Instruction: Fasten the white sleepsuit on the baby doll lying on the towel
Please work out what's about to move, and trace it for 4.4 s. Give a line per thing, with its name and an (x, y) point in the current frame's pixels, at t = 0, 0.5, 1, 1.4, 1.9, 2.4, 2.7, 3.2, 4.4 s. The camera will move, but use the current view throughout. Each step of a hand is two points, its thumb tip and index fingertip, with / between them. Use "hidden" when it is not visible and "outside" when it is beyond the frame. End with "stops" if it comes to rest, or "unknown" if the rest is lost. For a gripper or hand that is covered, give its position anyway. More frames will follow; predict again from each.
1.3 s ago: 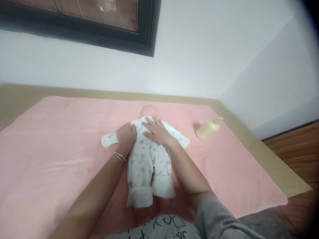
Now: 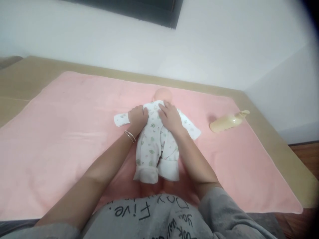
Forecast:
right hand: (160, 110)/(159, 105) (163, 111)/(159, 113) (156, 116)/(160, 105) (155, 118)/(162, 106) (151, 118)/(148, 112) (156, 117)/(159, 108) (155, 121)/(158, 115) (156, 113)/(156, 104) (157, 113)/(157, 105)

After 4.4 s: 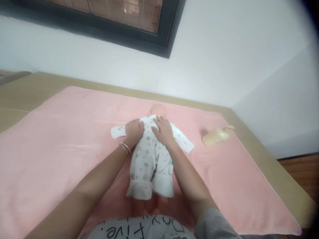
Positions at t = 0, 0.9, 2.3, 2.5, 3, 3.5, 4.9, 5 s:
left hand: (142, 122)/(141, 125) (149, 121)/(146, 113) (154, 117)/(150, 121) (155, 117)/(153, 119) (156, 116)/(154, 122) (156, 118)/(153, 121) stops
right hand: (153, 127)/(153, 119) (170, 123)/(170, 115) (158, 117)/(161, 122) (159, 116)/(161, 123) (159, 114)/(161, 123) (160, 116)/(162, 124) (161, 118)/(161, 124) (158, 119)/(160, 122)

